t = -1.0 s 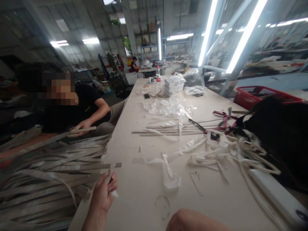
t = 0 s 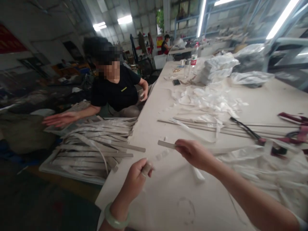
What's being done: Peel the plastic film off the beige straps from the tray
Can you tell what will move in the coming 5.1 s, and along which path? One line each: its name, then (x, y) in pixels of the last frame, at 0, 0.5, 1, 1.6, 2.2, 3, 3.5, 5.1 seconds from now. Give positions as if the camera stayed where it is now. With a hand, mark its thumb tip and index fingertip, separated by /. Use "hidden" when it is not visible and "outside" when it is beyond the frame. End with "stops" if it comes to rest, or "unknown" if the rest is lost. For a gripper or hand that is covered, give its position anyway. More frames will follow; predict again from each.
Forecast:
beige strap: (169, 145) (187, 180) (193, 202) (188, 206) (188, 206) (190, 201) (187, 176) (150, 168)
clear plastic film sleeve: (148, 168) (155, 186) (165, 198) (170, 205) (177, 205) (170, 200) (131, 188) (142, 189)
left hand: (152, 162)/(152, 172) (160, 186)/(159, 188) (175, 201)/(174, 194) (172, 204)/(175, 208) (175, 204)/(177, 209) (177, 201)/(179, 205) (136, 192)/(136, 190) (137, 149)/(136, 145)
right hand: (176, 147)/(176, 150) (200, 186)/(198, 188) (209, 207)/(214, 218) (200, 213)/(200, 211) (198, 212)/(199, 207) (203, 205)/(205, 205) (252, 174)/(248, 176) unknown

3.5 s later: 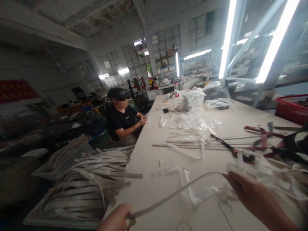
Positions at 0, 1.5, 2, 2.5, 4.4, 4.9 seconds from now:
beige strap: (178, 191) (147, 185) (109, 170) (100, 177) (97, 177) (97, 177)
beige strap: (193, 148) (193, 148) (193, 148) (193, 148) (185, 148) (166, 173)
clear plastic film sleeve: (130, 219) (139, 210) (96, 177) (90, 169) (85, 171) (85, 171)
clear plastic film sleeve: (185, 180) (185, 180) (185, 180) (189, 185) hidden (149, 207)
left hand: (134, 221)/(134, 220) (134, 171)/(133, 169) (84, 163)/(86, 161) (96, 166)/(96, 162) unknown

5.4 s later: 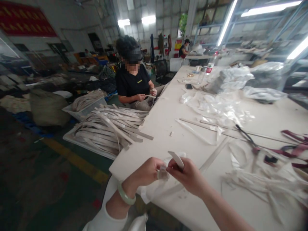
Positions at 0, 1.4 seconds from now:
beige strap: (178, 162) (191, 178)
clear plastic film sleeve: (163, 173) (169, 162)
left hand: (171, 174)/(166, 178) (176, 182)/(171, 182)
right hand: (167, 168)/(171, 171) (199, 180)/(203, 187)

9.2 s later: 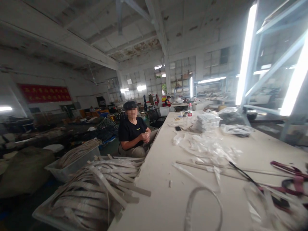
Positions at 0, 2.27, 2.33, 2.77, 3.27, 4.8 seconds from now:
beige strap: (217, 172) (217, 172) (217, 172) (217, 172) (217, 172) (202, 185)

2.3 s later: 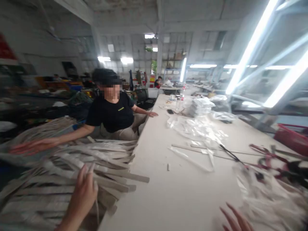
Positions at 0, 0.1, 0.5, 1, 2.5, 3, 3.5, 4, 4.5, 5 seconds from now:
beige strap: (212, 155) (212, 155) (212, 155) (212, 155) (202, 169) (222, 200) (215, 222) outside outside outside
clear plastic film sleeve: (195, 162) (195, 162) (195, 162) (195, 162) hidden hidden outside outside outside outside
left hand: (96, 180)/(96, 164) (111, 186)/(113, 169) (176, 225)/(173, 208) (185, 194)/(183, 193) unknown

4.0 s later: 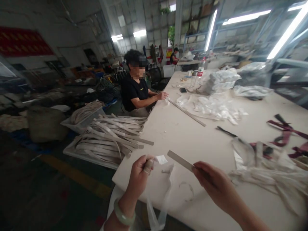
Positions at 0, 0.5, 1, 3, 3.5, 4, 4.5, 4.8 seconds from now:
beige strap: (188, 166) (189, 164) (191, 166) hidden (191, 187) (228, 186) (200, 187) (191, 185)
clear plastic film sleeve: (164, 189) (168, 171) (163, 171) hidden (170, 182) (108, 135) (123, 162) (133, 159)
left hand: (152, 160)/(153, 165) (175, 170)/(171, 169) (163, 161)/(160, 170) (176, 185)/(175, 191) (168, 181)/(171, 183) (140, 172)/(147, 169) (176, 175)/(180, 177) (172, 181)/(177, 182)
right hand: (191, 172)/(191, 174) (172, 166)/(178, 171) (196, 169)/(202, 179) unknown

